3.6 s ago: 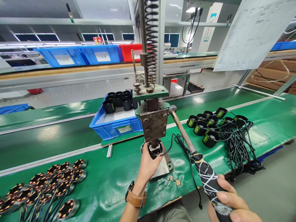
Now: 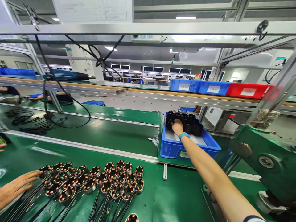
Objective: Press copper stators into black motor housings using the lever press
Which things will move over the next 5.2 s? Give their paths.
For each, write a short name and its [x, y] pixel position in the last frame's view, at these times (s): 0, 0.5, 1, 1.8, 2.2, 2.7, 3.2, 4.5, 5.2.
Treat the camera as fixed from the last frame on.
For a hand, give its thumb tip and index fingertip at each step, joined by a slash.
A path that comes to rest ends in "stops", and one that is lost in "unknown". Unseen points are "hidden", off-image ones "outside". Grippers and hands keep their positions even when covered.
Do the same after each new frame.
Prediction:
black motor housing: [172, 123] [159, 216] [162, 209] [167, 199] stops
black motor housing: hidden hidden hidden [192, 201] [197, 206] stops
copper stator with black cable: [132, 218] [132, 218] [132, 218] [132, 218] [132, 218] outside [199, 192] [202, 207] [202, 207]
copper stator with black cable: hidden hidden hidden hidden hidden hidden [149, 190] [141, 180] [153, 205]
right hand: [171, 121]/[173, 121] outside unknown

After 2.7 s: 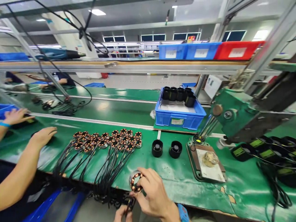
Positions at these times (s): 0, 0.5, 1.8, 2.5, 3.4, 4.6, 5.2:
black motor housing: [157, 148] [157, 148] [157, 148] [157, 148] [157, 148] [159, 151] [163, 155]
copper stator with black cable: [136, 181] [178, 144] [180, 152] stops
copper stator with black cable: hidden hidden hidden [121, 156] [124, 157] [159, 148] [163, 153]
copper stator with black cable: hidden [141, 142] [138, 139] [141, 148] hidden [140, 150] [140, 150]
right hand: [135, 191]/[137, 188] [178, 146]/[181, 146] [138, 140]/[140, 137] [146, 153]/[144, 149] [131, 161]/[128, 157] [161, 152]/[160, 147] [167, 163]/[163, 145]

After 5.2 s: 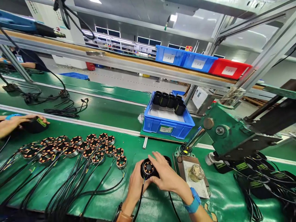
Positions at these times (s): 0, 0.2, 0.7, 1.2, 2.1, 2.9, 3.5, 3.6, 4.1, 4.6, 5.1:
black motor housing: [148, 169] [150, 168] [156, 169] [153, 171] stops
black motor housing: [166, 162] [161, 165] [172, 169] stops
black motor housing: hidden hidden [174, 101] [176, 103] [128, 166] [128, 166] [128, 166] [128, 166] [128, 166] [130, 170] [127, 176]
copper stator with black cable: [148, 167] [150, 167] [156, 167] stops
copper stator with black cable: [122, 162] [122, 162] [122, 162] [122, 162] [120, 164] [141, 183] [142, 151] [142, 149] [138, 158] [136, 167] [136, 167]
left hand: [151, 176]/[146, 161] [153, 173]/[148, 160] [145, 180]/[151, 167] [94, 201]/[92, 194] [87, 212]/[93, 209] [44, 220]/[48, 216] outside outside [123, 199]/[129, 199] [135, 173]/[136, 161] [109, 192]/[105, 184]
right hand: [152, 179]/[149, 157] [164, 173]/[159, 158] [172, 104]/[177, 103] [174, 97]/[175, 101] [118, 170]/[119, 168] [132, 196]/[139, 193] [134, 156]/[147, 147] [135, 151]/[146, 142] [135, 161]/[136, 151] [133, 169]/[138, 159] [121, 162]/[123, 156]

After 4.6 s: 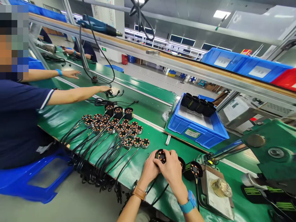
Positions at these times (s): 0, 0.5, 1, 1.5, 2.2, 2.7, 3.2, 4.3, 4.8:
black motor housing: hidden hidden [196, 102] [201, 103] [134, 173] [134, 173] [134, 173] outside outside
copper stator with black cable: [145, 143] [145, 143] [145, 143] [145, 143] [145, 144] [144, 144] [143, 159] [112, 205] outside
left hand: [159, 162]/[160, 152] [138, 169]/[135, 161] unknown
right hand: [158, 157]/[164, 151] [150, 148]/[151, 144] [192, 98]/[196, 97] [198, 99]/[200, 100] [143, 149]/[143, 147] [142, 149]/[145, 145] [142, 169]/[137, 156] outside/[104, 208] outside

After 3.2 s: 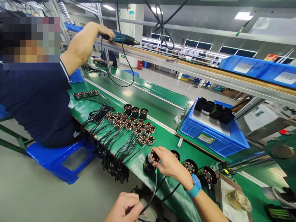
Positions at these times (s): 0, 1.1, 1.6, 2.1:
black motor housing: [150, 165] [134, 198] outside [246, 207]
copper stator with black cable: [155, 156] [131, 191] [109, 211] [205, 179]
left hand: [144, 200]/outside [139, 199]/[132, 177] outside/[119, 187] [247, 213]/[216, 176]
right hand: [156, 163]/[152, 151] [134, 207]/[128, 187] outside/[131, 214] unknown

